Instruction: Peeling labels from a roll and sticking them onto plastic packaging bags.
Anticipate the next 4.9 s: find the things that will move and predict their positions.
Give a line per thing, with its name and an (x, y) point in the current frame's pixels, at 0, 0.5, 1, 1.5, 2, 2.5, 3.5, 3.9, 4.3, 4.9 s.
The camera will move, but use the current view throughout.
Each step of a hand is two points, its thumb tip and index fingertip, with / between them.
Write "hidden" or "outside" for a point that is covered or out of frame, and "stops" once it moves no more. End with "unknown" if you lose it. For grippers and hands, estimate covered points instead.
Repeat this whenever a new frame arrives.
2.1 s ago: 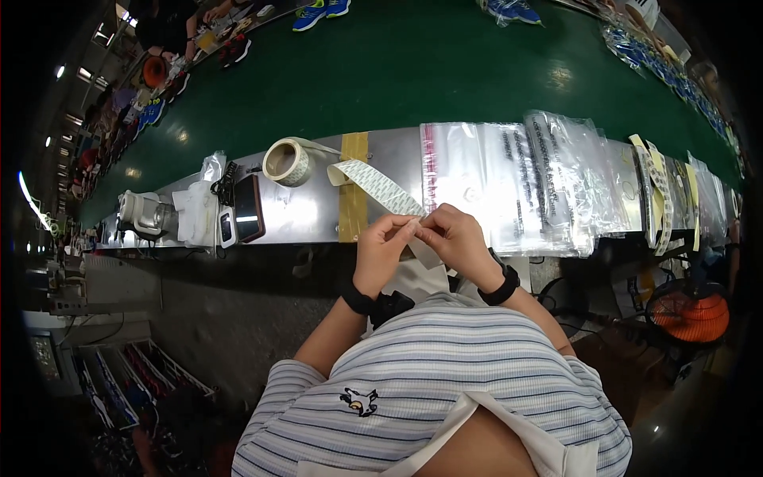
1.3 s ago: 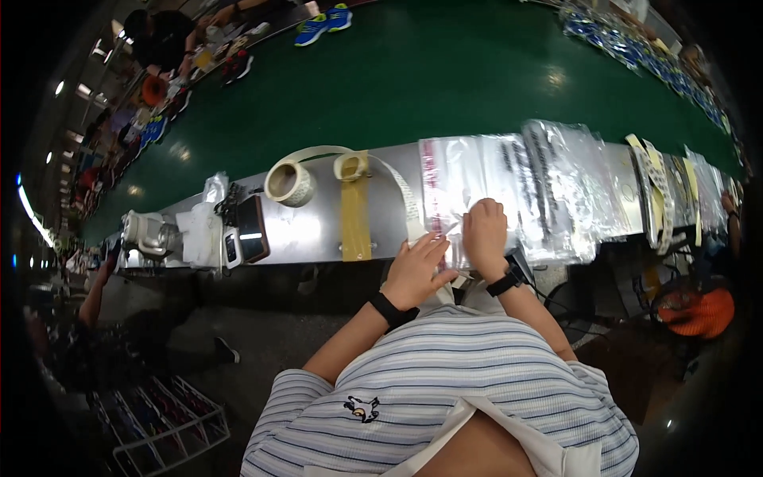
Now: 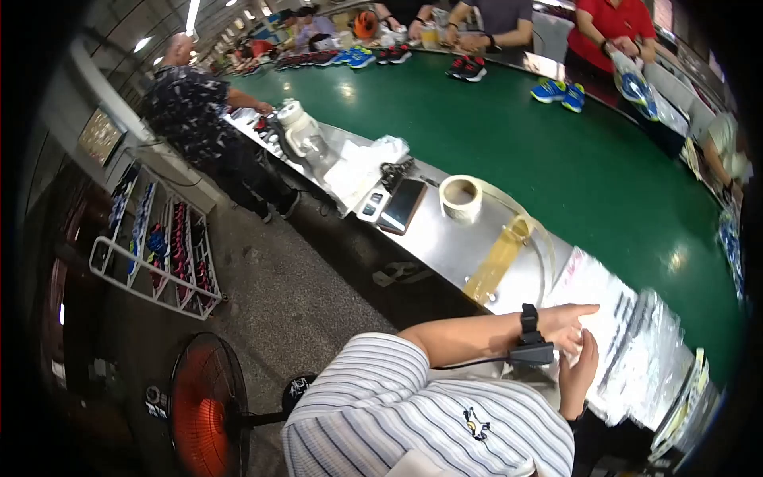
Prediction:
label roll with trailing strip: (539, 244) (539, 244) (538, 277) (541, 279) (558, 275) (558, 275) (558, 275) (558, 275) (542, 274) (518, 272)
clear plastic bag: (590, 320) (643, 354) (646, 355) (646, 355) (646, 355) (646, 355) (646, 355) hidden hidden hidden
clear plastic bag: hidden (584, 320) (584, 320) (584, 320) (584, 320) (582, 316) (589, 314) (635, 336) (649, 356) (649, 356)
small white label: hidden hidden hidden (526, 311) (538, 296) (555, 306) (581, 322) hidden hidden hidden
left hand: (595, 305)/(589, 314) (523, 303)/(520, 286) (526, 311)/(528, 306) (521, 316)/(528, 301) (528, 303)/(533, 297) (528, 351)/(534, 330) (587, 307)/(584, 316) (529, 281)/(531, 274) (525, 300)/(526, 296) (529, 312)/(527, 296)
right hand: (571, 353)/(588, 332) (641, 405)/(640, 405) (559, 334)/(559, 327) (531, 315)/(531, 312) (545, 318)/(550, 320) (565, 325)/(571, 324) (574, 345)/(586, 334) (641, 370)/(638, 367) (622, 382)/(631, 380) (538, 316)/(538, 314)

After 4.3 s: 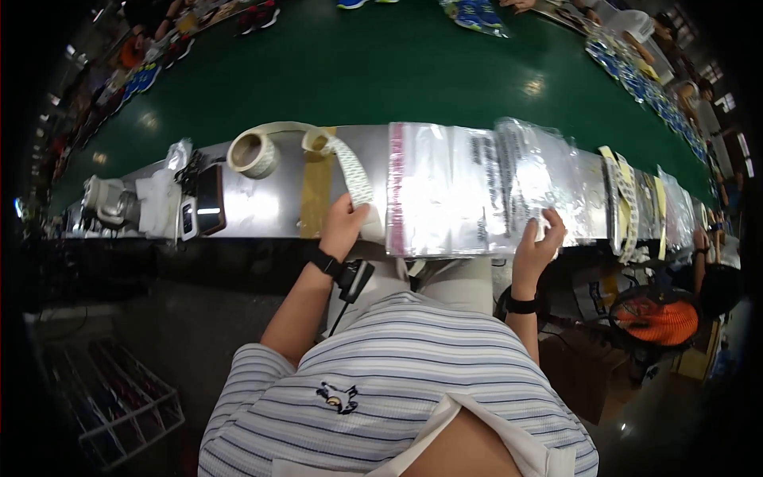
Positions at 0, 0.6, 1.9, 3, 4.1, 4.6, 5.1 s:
label roll with trailing strip: (353, 174) (315, 192) (359, 163) (359, 163) (359, 163) (350, 181) (313, 188)
clear plastic bag: (444, 188) (444, 188) (440, 178) (448, 184) (536, 182) stops
left hand: (368, 205)/(369, 200) (372, 216)/(360, 203) (406, 255)/(402, 228) (416, 159)/(425, 178) (339, 197)/(345, 190) (367, 208)/(368, 209) (345, 219)/(330, 208)
right hand: (530, 223)/(540, 216) (390, 213)/(390, 211) (415, 205)/(433, 194) (441, 217)/(444, 195) (584, 210)/(580, 215) (461, 221)/(464, 208) (364, 213)/(366, 215)

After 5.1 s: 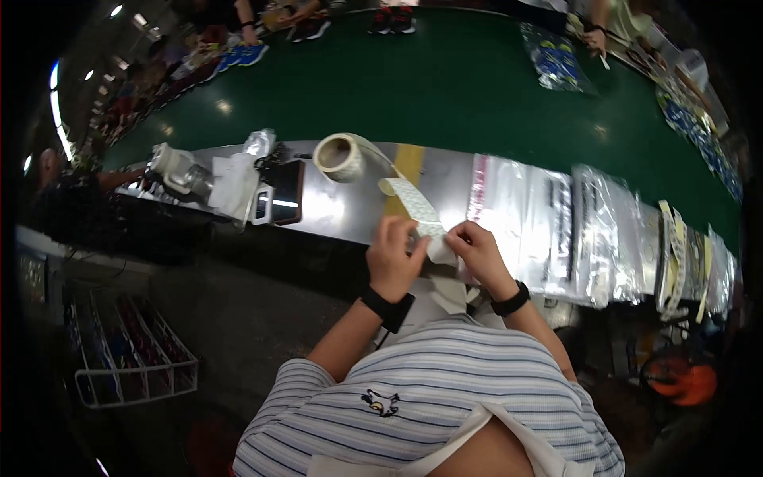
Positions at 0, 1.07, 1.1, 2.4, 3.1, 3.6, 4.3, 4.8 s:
label roll with trailing strip: (415, 205) (442, 202) (442, 202) (431, 204) (421, 213) (410, 193) (435, 200) (435, 200)
clear plastic bag: (522, 221) (522, 223) (524, 225) (606, 243) stops
small white label: hidden hidden hidden hidden hidden (424, 219) (484, 275) (515, 220)
left hand: (434, 240)/(422, 226) (472, 281)/(473, 259) (472, 280)/(473, 259) (419, 221)/(421, 220) (434, 237)/(433, 233) (419, 219)/(422, 217) (480, 272)/(478, 253) (510, 214)/(527, 226)
right hand: (451, 238)/(451, 240) (510, 246)/(518, 244) (517, 247)/(524, 247) (630, 274)/(626, 273) (452, 237)/(449, 234) (434, 229)/(433, 228) (521, 236)/(525, 237) (536, 239)/(536, 241)

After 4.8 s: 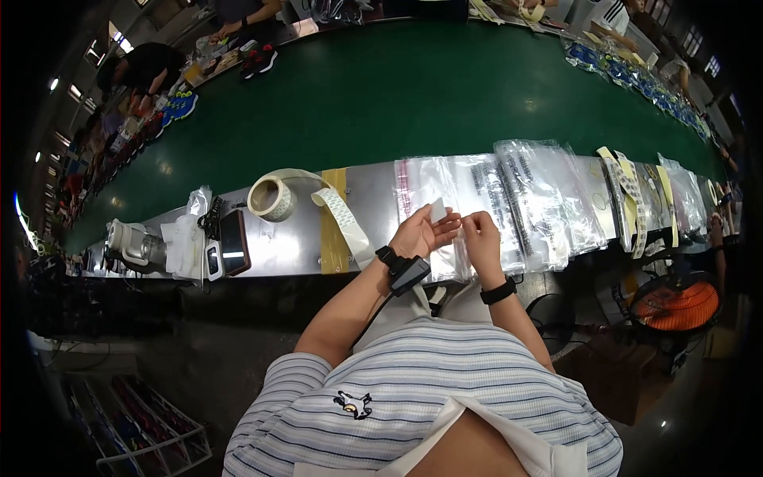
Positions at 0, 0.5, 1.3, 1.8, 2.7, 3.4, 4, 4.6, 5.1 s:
label roll with trailing strip: (343, 219) (343, 219) (354, 218) (327, 218) stops
clear plastic bag: (451, 212) (453, 214) (548, 201) (548, 201) (548, 201) (548, 201) (548, 201) (548, 201) hidden
clear plastic bag: hidden hidden (453, 214) (453, 214) (449, 215) (455, 212) (459, 200) (455, 207) (547, 198)
left hand: (431, 206)/(452, 211) (412, 193)/(431, 207) (366, 229)/(370, 225) (344, 242)/(337, 234) (420, 274)/(412, 254) (427, 274)/(416, 255) (448, 197)/(455, 201) (441, 197)/(449, 201) (334, 246)/(331, 237)
right hand: (466, 220)/(467, 222) (444, 249)/(451, 228) (440, 242)/(437, 233) (352, 238)/(355, 237) (437, 235)/(450, 223) (445, 235)/(453, 225) (481, 206)/(481, 208) (477, 231)/(475, 217) (595, 243)/(604, 243)

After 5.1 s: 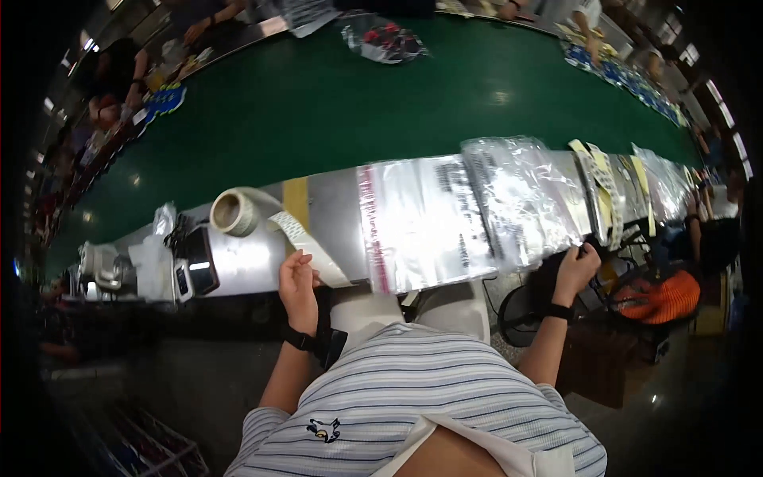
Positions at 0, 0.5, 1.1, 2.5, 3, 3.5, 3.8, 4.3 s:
label roll with trailing strip: (298, 236) (324, 237) (320, 221) (327, 242) (307, 238) stops
small white label: hidden hidden hidden (278, 277) (396, 272) (393, 279) (391, 277) (414, 200)
left hand: (307, 262)/(303, 252) (348, 250)/(352, 248) (298, 250)/(303, 246) (285, 289)/(290, 289) (391, 284)/(381, 251) (385, 289)/(377, 255) (384, 286)/(373, 255) (412, 214)/(436, 206)
right hand: (577, 244)/(585, 243) (353, 246)/(350, 246) (357, 225)/(351, 229) (368, 253)/(371, 256) (414, 240)/(421, 235) (418, 238)/(426, 230) (411, 239)/(420, 230) (452, 225)/(450, 231)

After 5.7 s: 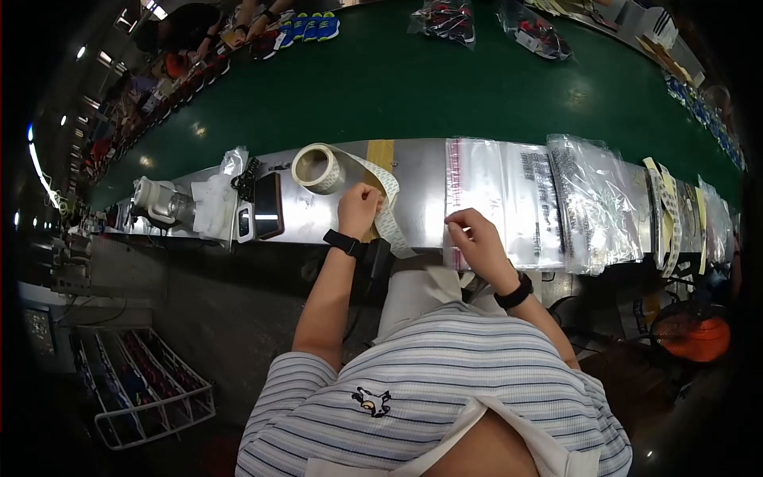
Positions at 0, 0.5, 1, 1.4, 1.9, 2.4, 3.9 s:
label roll with trailing strip: (385, 197) (379, 175) (369, 173) (356, 176) (367, 183) stops
clear plastic bag: (503, 203) (503, 203) (503, 203) (503, 203) (503, 203) (503, 203) (573, 183)
small white label: hidden hidden (395, 205) (431, 199) (439, 236) (478, 273) hidden
left hand: (383, 191)/(377, 193) (388, 188)/(391, 191) (384, 185)/(393, 188) (367, 178)/(377, 180) (427, 238)/(427, 239) (464, 267)/(454, 230) (430, 212)/(429, 201)
right hand: (457, 226)/(455, 220) (423, 208)/(418, 208) (398, 207)/(400, 213) (441, 202)/(443, 204) (456, 237)/(458, 240) (491, 218)/(500, 212) (604, 217)/(599, 212)

